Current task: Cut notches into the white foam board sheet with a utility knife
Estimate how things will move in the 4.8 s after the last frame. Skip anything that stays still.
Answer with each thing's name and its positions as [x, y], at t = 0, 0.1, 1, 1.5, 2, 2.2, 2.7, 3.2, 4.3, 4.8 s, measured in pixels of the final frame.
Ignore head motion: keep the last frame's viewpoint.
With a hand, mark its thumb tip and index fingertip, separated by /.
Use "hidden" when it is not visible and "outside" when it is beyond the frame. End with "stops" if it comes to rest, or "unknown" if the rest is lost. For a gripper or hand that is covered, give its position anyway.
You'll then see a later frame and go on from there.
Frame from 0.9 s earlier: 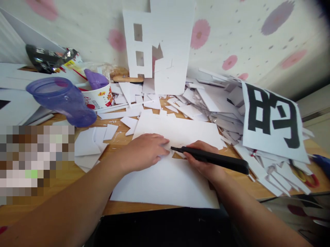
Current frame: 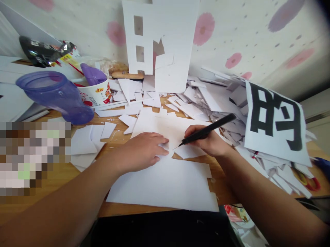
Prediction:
black utility knife: [207, 130] [200, 125] [191, 118] [187, 117] [189, 118] [196, 114] [208, 131] [207, 135] [213, 129] [215, 128]
right hand: [187, 143]/[185, 139] [186, 141]/[183, 136] [181, 137]/[177, 132] [179, 137]/[175, 135] [180, 137]/[177, 133] [185, 134]/[182, 127] [186, 140]/[188, 134] [185, 144]/[187, 139] [194, 140]/[194, 136] [196, 140]/[196, 136]

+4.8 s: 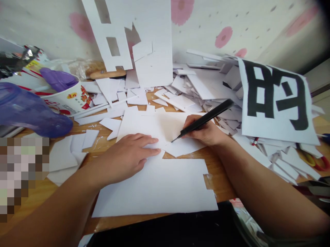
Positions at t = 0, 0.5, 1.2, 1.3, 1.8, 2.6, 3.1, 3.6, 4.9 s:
notched white foam board sheet: [157, 161] [157, 161] [157, 161] [157, 161] [157, 161] [157, 161] [157, 161] [157, 161] [144, 159]
black utility knife: [204, 120] [216, 113] [223, 153] [222, 153] [215, 158] [225, 192] [247, 192] [241, 178] [241, 176]
left hand: [142, 157]/[159, 154] [148, 159]/[160, 153] [163, 168]/[172, 152] [163, 168]/[171, 152] [161, 168]/[171, 152] [163, 167]/[171, 152] [160, 164]/[168, 150] [129, 130]/[124, 121] [120, 121]/[119, 113]
right hand: [185, 136]/[186, 131] [194, 127]/[196, 118] [191, 141]/[199, 139] [190, 141]/[198, 140] [185, 145]/[191, 144] [191, 164]/[195, 165] [204, 162]/[210, 162] [235, 160]/[223, 154] [191, 177]/[189, 162]

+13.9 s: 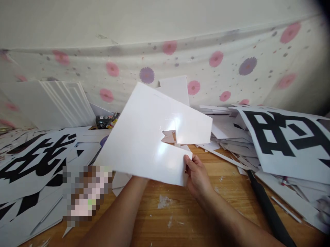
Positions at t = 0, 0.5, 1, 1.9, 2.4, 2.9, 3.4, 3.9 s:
notched white foam board sheet: [152, 134] [173, 122] [172, 124] [199, 153] [189, 139] [196, 185] [197, 193] [198, 193]
black utility knife: [268, 208] [268, 208] [268, 208] [277, 224] [303, 205] [325, 227] [298, 212] [297, 211]
right hand: [185, 155]/[187, 157] [192, 151]/[194, 155] [192, 152]/[192, 153] [260, 213]/[260, 198] [301, 209]/[290, 185] [323, 212]/[294, 188] [269, 201]/[266, 185] [280, 200]/[274, 193]

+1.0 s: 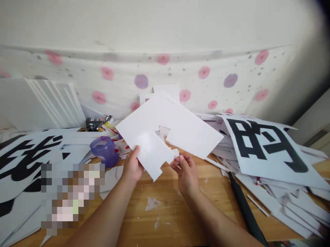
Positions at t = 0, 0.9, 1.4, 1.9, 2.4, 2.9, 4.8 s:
notched white foam board sheet: [162, 127] [187, 154] [178, 141] [182, 185] [183, 192] [184, 192] [180, 164]
black utility knife: [245, 208] [249, 216] [267, 198] [279, 213] [262, 203] [261, 202] hidden
left hand: [140, 143]/[141, 141] [159, 156]/[162, 155] [151, 153]/[154, 151] [151, 179]/[146, 185] [176, 192]/[183, 187] [179, 188]/[186, 186] [157, 152]/[153, 138]
right hand: [179, 153]/[180, 155] [237, 208]/[237, 195] [266, 201]/[260, 182] [279, 202]/[261, 183] [242, 196]/[241, 182] [250, 194]/[246, 189] unknown

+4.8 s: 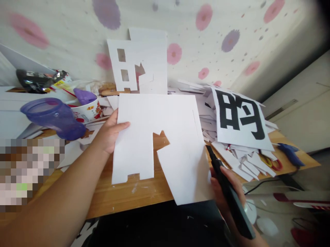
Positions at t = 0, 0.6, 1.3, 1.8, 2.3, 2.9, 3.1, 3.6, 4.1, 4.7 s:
notched white foam board sheet: [161, 137] [163, 147] [159, 144] [160, 140] [157, 152] stops
black utility knife: hidden [221, 193] [215, 211] [221, 211] [223, 191] [179, 143] [177, 145] [174, 148] [172, 154] [172, 156]
small white foam piece: hidden [133, 132] hidden hidden hidden hidden hidden [150, 149] stops
left hand: [132, 124]/[129, 108] [134, 137]/[135, 131] [158, 213]/[158, 189] [125, 177]/[126, 173] [121, 164]/[128, 157] [148, 173]/[150, 156] [149, 175]/[151, 157] [154, 171]/[149, 158] [153, 168]/[148, 157] [153, 169]/[148, 157]

